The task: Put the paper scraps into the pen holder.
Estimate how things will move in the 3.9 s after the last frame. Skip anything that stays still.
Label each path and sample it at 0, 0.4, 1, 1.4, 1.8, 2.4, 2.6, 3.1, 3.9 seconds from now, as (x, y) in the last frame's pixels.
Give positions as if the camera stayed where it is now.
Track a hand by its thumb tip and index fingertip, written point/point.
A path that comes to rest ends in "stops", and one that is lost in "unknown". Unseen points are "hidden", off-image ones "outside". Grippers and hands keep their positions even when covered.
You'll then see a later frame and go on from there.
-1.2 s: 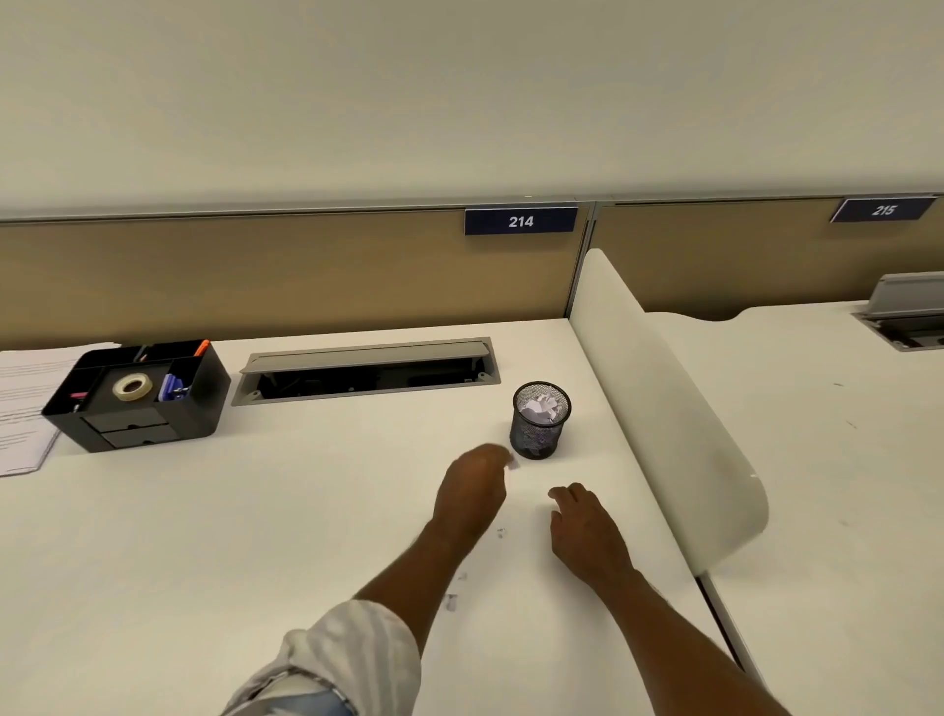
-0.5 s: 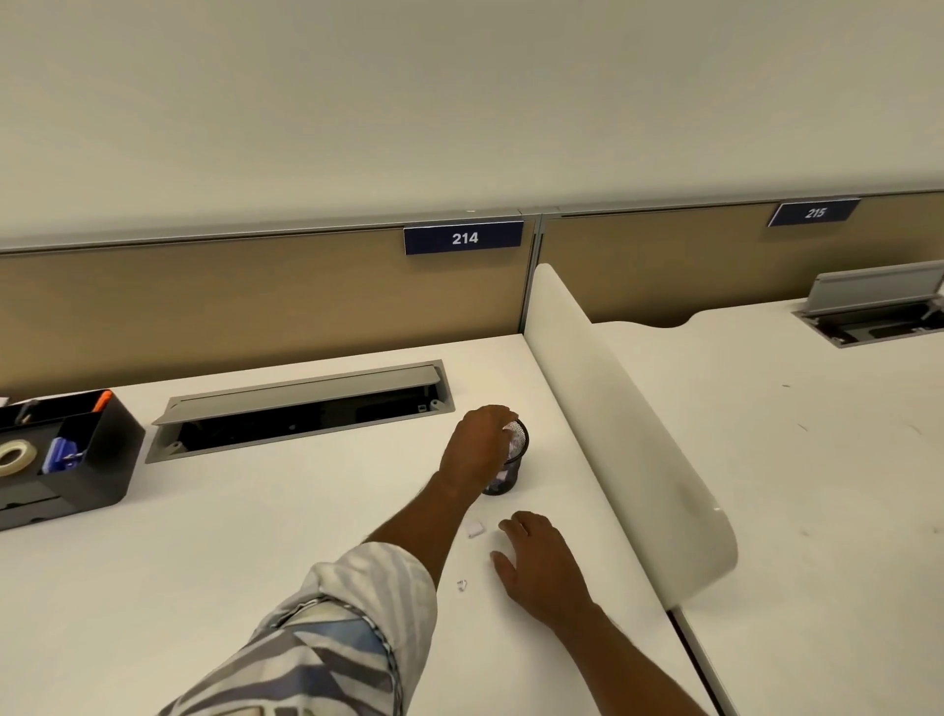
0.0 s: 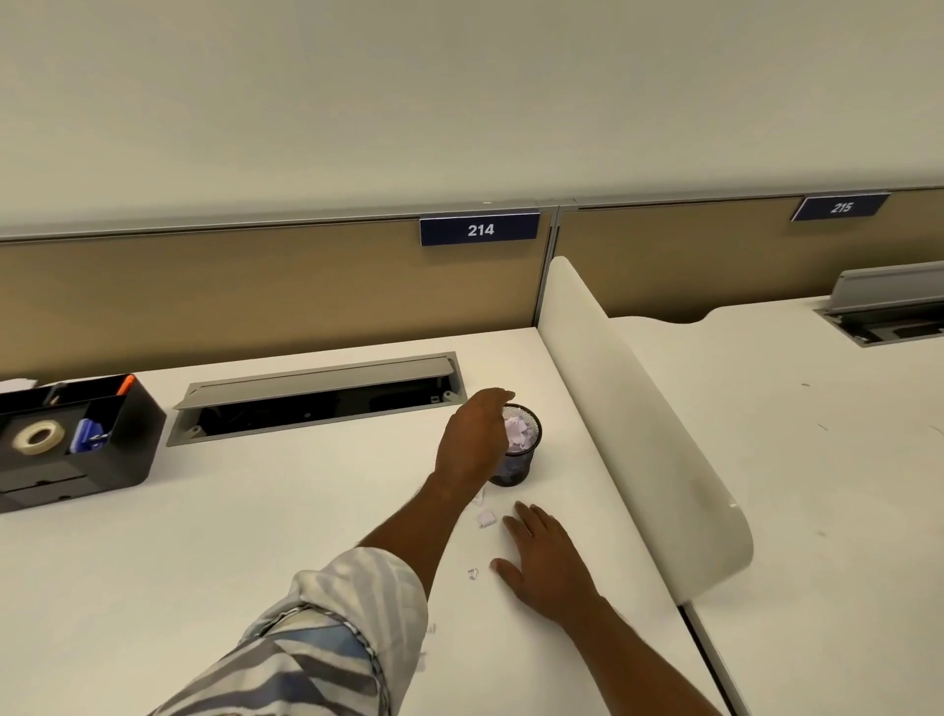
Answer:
small bunch of white paper scraps: (485, 518) (485, 518) (466, 524) (469, 570) hidden hidden hidden hidden (527, 424)
left hand: (494, 413)/(505, 394) (420, 557)/(435, 534) (398, 692)/(418, 647) (411, 673)/(427, 620) outside/(426, 701) (392, 591)/(411, 581) (383, 533)/(406, 520) (479, 411)/(493, 403) (466, 449)/(471, 431)
right hand: (496, 548)/(513, 540) (492, 556)/(499, 513) (471, 569)/(462, 528) (477, 592)/(464, 544) (485, 579)/(465, 562) (517, 588)/(506, 589) (521, 565)/(508, 568) (525, 558)/(513, 569) (534, 421)/(524, 412)

